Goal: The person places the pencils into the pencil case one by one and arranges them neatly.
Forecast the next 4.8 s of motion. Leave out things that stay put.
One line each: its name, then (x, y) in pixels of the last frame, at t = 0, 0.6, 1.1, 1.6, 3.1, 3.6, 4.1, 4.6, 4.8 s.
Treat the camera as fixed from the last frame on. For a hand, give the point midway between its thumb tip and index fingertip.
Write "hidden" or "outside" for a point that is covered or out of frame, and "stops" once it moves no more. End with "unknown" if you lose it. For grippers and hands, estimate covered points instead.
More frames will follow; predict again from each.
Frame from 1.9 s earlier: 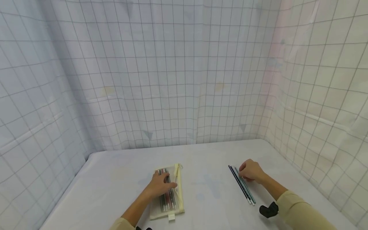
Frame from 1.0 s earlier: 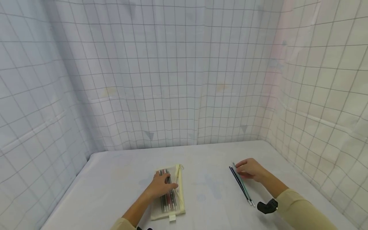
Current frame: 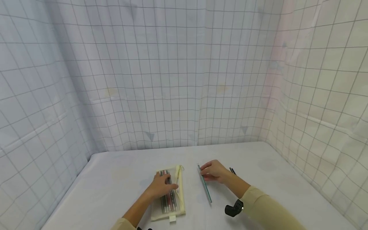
teal pencil: (205, 184) (189, 190) hidden hidden hidden hidden hidden hidden hidden
black pencil: (233, 171) (233, 171) (233, 171) (233, 171) (233, 171) (233, 171) (233, 171) (233, 171) (243, 187)
right hand: (194, 172) (177, 178) (170, 179) (168, 180) (205, 168) (217, 167) (230, 172) (232, 176) (232, 176)

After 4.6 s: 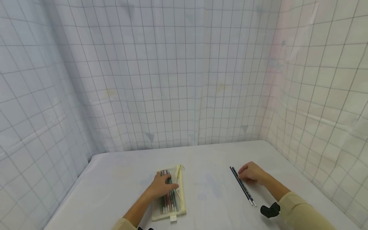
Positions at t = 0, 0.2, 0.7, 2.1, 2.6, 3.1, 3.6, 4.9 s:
black pencil: (244, 187) (244, 186) (248, 183) (211, 182) (197, 187) (184, 190) hidden hidden
right hand: (233, 176) (233, 175) (236, 173) (199, 171) (185, 176) (172, 177) (169, 180) (188, 172)

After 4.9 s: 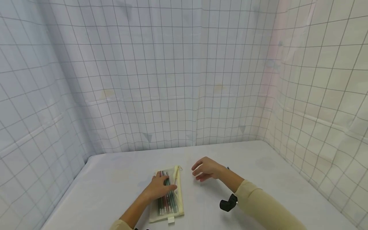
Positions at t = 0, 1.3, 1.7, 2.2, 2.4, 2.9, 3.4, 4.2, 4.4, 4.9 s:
dark navy pencil: (238, 185) (238, 185) (238, 185) (239, 185) (238, 184) (227, 181) (211, 184) (182, 189) (176, 189) hidden
right hand: (186, 173) (218, 169) (225, 172) (226, 174) (224, 172) (214, 169) (198, 170) (170, 178) stops

